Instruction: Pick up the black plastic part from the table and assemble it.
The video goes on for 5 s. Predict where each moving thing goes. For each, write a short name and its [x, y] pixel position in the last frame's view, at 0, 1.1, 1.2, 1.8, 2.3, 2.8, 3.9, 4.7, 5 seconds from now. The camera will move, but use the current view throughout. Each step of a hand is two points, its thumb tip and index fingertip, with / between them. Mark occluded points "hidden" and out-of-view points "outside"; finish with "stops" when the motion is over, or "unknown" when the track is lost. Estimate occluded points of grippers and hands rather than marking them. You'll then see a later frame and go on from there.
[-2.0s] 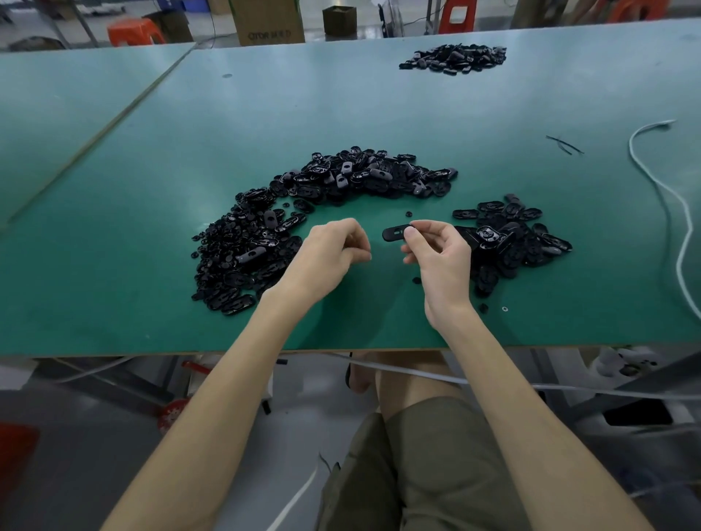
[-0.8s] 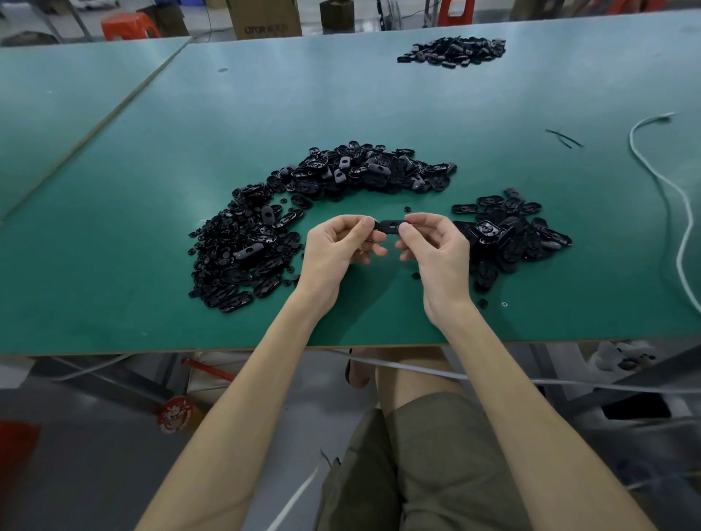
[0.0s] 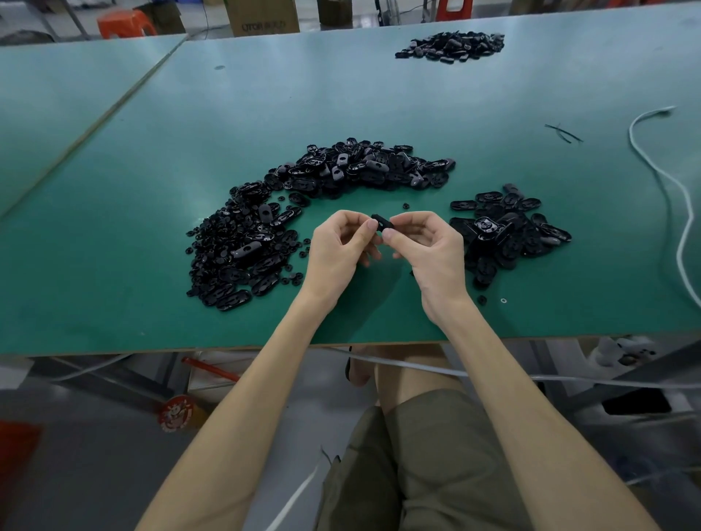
left hand: [370, 226]/[369, 232] [346, 209]/[354, 218] [344, 210]/[353, 216] [346, 213]/[357, 218] [356, 223]/[359, 231] [368, 225]/[365, 235] [367, 226]/[369, 222] [375, 236]/[381, 218] [375, 236]/[381, 221]

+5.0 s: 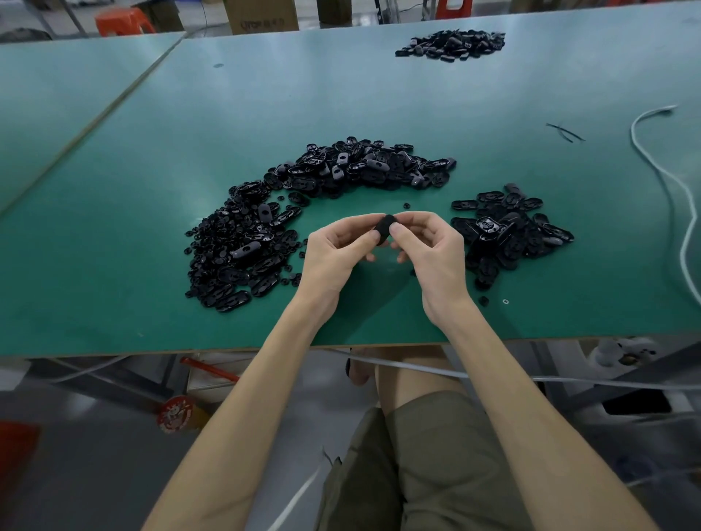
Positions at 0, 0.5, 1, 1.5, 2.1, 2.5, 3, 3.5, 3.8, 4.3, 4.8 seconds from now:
left hand: [376, 237]/[382, 221] [375, 235]/[380, 221] [373, 239]/[379, 222] [376, 237]/[382, 226] [370, 241]/[377, 229] [375, 237]/[378, 223] [365, 227]/[373, 222] [366, 226]/[376, 222] [367, 228]/[375, 223] [373, 234]/[374, 226] [375, 235]/[374, 228]

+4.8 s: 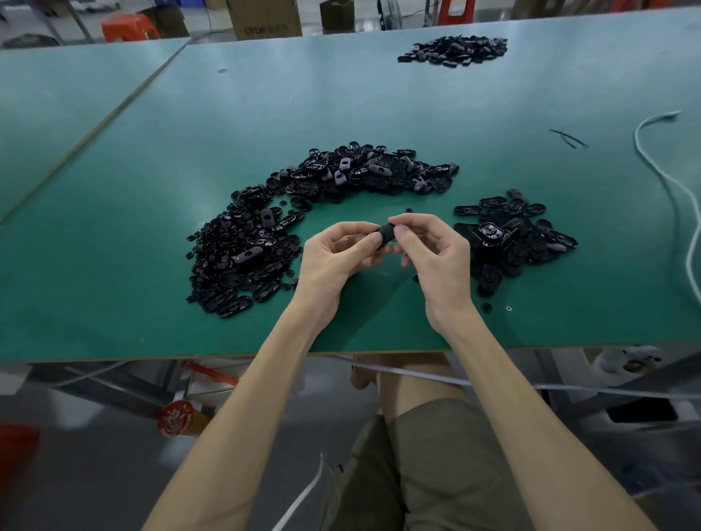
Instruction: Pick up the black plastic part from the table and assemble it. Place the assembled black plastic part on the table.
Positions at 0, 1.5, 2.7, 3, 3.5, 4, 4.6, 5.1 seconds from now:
black oval plastic shell: hidden hidden hidden hidden hidden [367, 244] [378, 236] [387, 226]
left hand: [378, 240]/[376, 233] [373, 252]/[380, 239] [415, 200]/[426, 189] [270, 228]/[265, 221] [291, 228]/[283, 218] [372, 254]/[371, 226] [303, 239]/[305, 237] [312, 238]/[308, 241]
right hand: [398, 229]/[393, 222] [379, 244]/[386, 234] [397, 244]/[397, 225] [396, 240]/[399, 226] [389, 240]/[392, 227] [380, 239]/[383, 235] [391, 237]/[385, 231] [396, 235]/[394, 228]

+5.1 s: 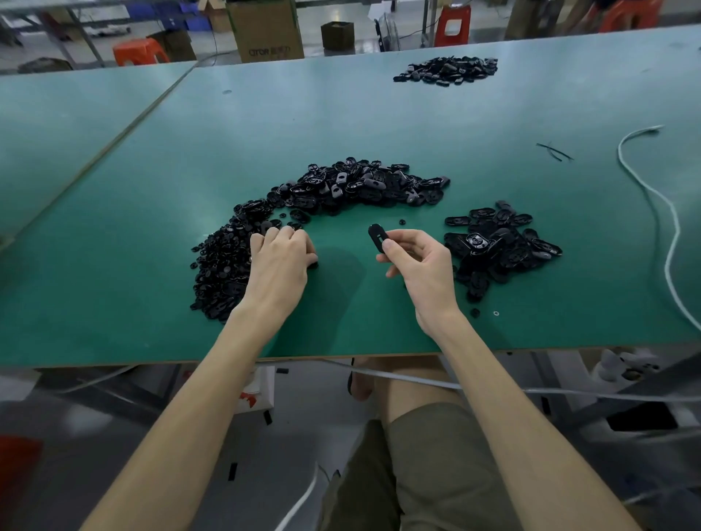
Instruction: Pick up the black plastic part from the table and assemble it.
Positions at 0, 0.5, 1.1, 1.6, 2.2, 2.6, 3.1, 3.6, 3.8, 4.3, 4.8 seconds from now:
black oval plastic shell: [379, 238] [390, 236] [392, 234] [386, 235] [390, 235] [382, 232] [391, 233] [399, 239] stops
left hand: [308, 249]/[305, 252] [374, 224]/[377, 231] [376, 233]/[374, 233] [377, 234]/[376, 236] [379, 238]/[378, 239] [385, 242]/[381, 226] [391, 241]/[387, 242] [395, 248]/[395, 248] [394, 247]/[394, 248] stops
right hand: [387, 246]/[385, 239] [394, 242]/[397, 238] [395, 242]/[398, 239] [387, 244]/[392, 241] [387, 244]/[393, 244] [394, 244]/[391, 238] [403, 237]/[400, 229] stops

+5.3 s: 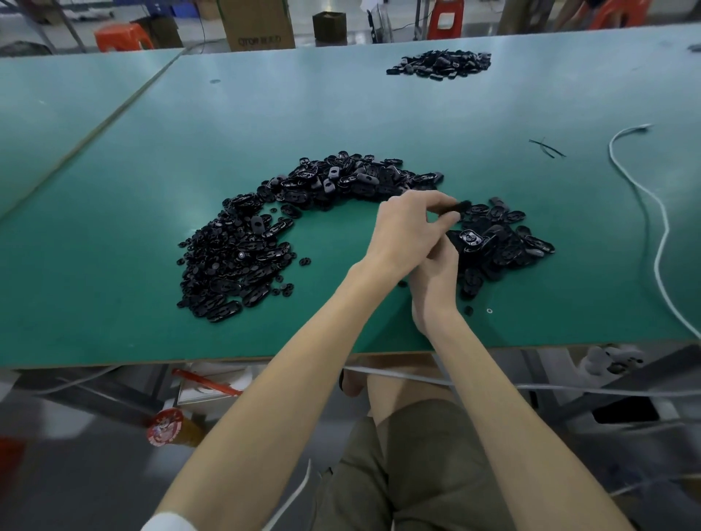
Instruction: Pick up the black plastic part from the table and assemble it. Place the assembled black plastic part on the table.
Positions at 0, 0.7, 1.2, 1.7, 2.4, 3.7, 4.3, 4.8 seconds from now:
black oval plastic shell: hidden hidden [328, 231] [366, 231] [370, 233] [381, 227] stops
tiny black plastic button: hidden hidden hidden hidden [342, 219] [371, 223] hidden hidden
left hand: [450, 212]/[454, 202] [273, 251]/[267, 243] [332, 237]/[329, 234] [308, 234]/[309, 236] [331, 216]/[335, 217] [368, 231]/[367, 222] [371, 234]/[369, 229] [370, 237]/[368, 233]
right hand: [400, 238]/[404, 222] [398, 239]/[400, 227] [372, 248]/[370, 230] [378, 237]/[376, 241] [382, 231]/[377, 242] [384, 235]/[386, 238] [382, 238]/[384, 239] [381, 241]/[382, 243]

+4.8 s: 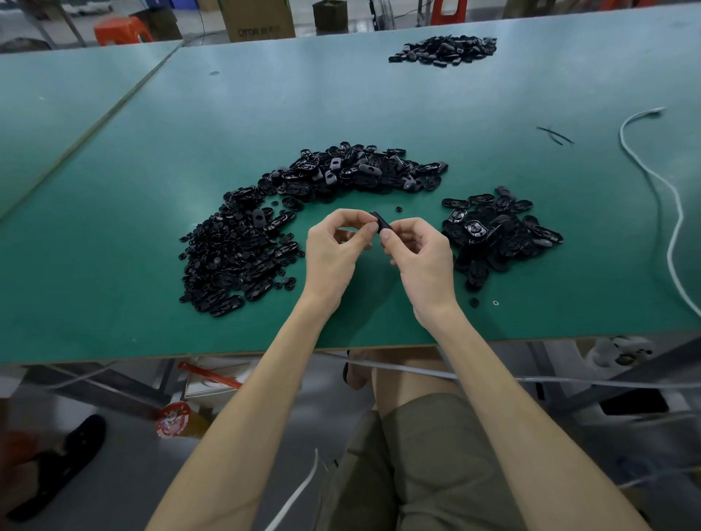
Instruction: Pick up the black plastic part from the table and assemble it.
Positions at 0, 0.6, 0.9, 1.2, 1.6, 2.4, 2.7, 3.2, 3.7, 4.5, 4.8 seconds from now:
black oval plastic shell: [381, 222] [378, 220] [379, 218] [368, 215] [369, 212] [387, 220] [389, 221] [387, 223] [384, 224] [380, 228] [390, 227]
left hand: [373, 229]/[371, 225] [376, 226]/[363, 219] [378, 227]/[377, 227] [370, 219]/[369, 218] [367, 219]/[370, 224] [382, 232]/[388, 230] [382, 231]/[390, 231] [379, 225]/[388, 230] [378, 233]/[386, 231] [380, 234]/[381, 236] [387, 235]/[391, 236]
right hand: [385, 233]/[386, 234] [385, 234]/[386, 233] [387, 232]/[387, 229] [393, 225]/[393, 222] [394, 226]/[394, 222] [400, 221]/[396, 221] [401, 222]/[398, 222] [398, 224]/[394, 226] [394, 228]/[393, 227] [390, 227]/[393, 230] [398, 223]/[399, 228]

